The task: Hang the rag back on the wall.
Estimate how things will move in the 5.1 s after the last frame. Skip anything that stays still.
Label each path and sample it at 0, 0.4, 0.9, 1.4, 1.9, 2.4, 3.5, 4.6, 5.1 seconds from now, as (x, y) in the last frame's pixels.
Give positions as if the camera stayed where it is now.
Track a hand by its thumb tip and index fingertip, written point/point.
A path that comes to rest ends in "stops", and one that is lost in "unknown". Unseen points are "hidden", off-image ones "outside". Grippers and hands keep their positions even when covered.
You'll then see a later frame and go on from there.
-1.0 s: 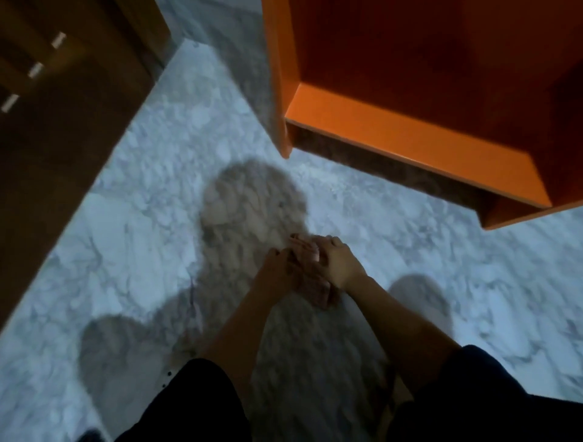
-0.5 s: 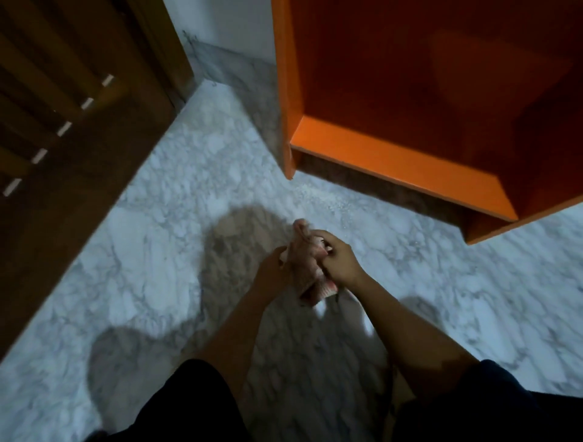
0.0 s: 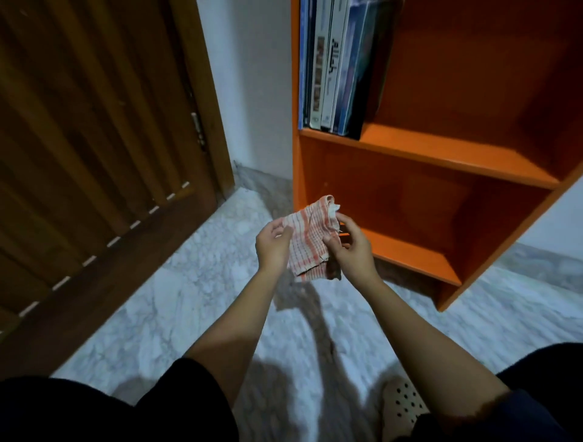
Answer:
orange and white striped rag: (310, 239) (306, 222) (306, 243) (293, 237) (280, 174) outside hidden hidden hidden
left hand: (290, 228)/(285, 223) (280, 200)/(282, 192) (304, 208)/(309, 202) (292, 202)/(294, 202) (275, 162)/(271, 157) outside unknown
right hand: (323, 237)/(330, 216) (343, 223)/(346, 209) (320, 216)/(310, 208) (305, 210)/(306, 211) (287, 154)/(286, 154) outside unknown

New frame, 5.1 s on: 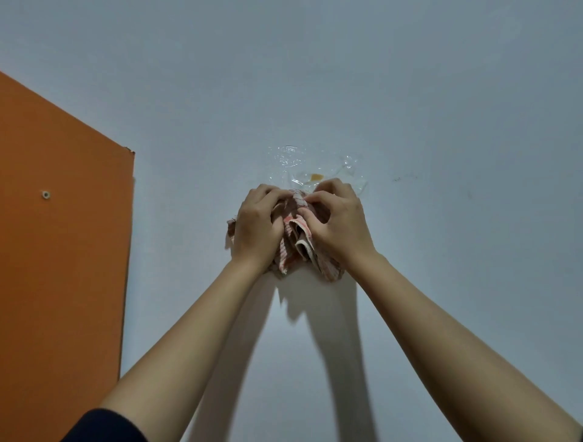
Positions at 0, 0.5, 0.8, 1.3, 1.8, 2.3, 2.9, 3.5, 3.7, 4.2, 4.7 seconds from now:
orange and white striped rag: (296, 235) (303, 238) (304, 236) (305, 245) (309, 250) (305, 250) (308, 249) (306, 250) (306, 250) (309, 250) (312, 251)
left hand: (280, 210)/(291, 196) (316, 231)/(295, 193) (311, 242)/(292, 195) (306, 250)/(294, 211) (302, 242)/(299, 216) (282, 255)/(284, 235) (283, 253)/(289, 225) (282, 248)/(285, 220) stops
right hand: (301, 209)/(304, 205) (303, 213)/(302, 200) (307, 220)/(300, 195) (305, 217)/(298, 203) (311, 228)/(306, 204) (326, 250)/(316, 234) (334, 245)/(321, 222) (316, 253)/(310, 230) (321, 252)/(313, 229) (332, 252)/(327, 228) (335, 250)/(339, 229)

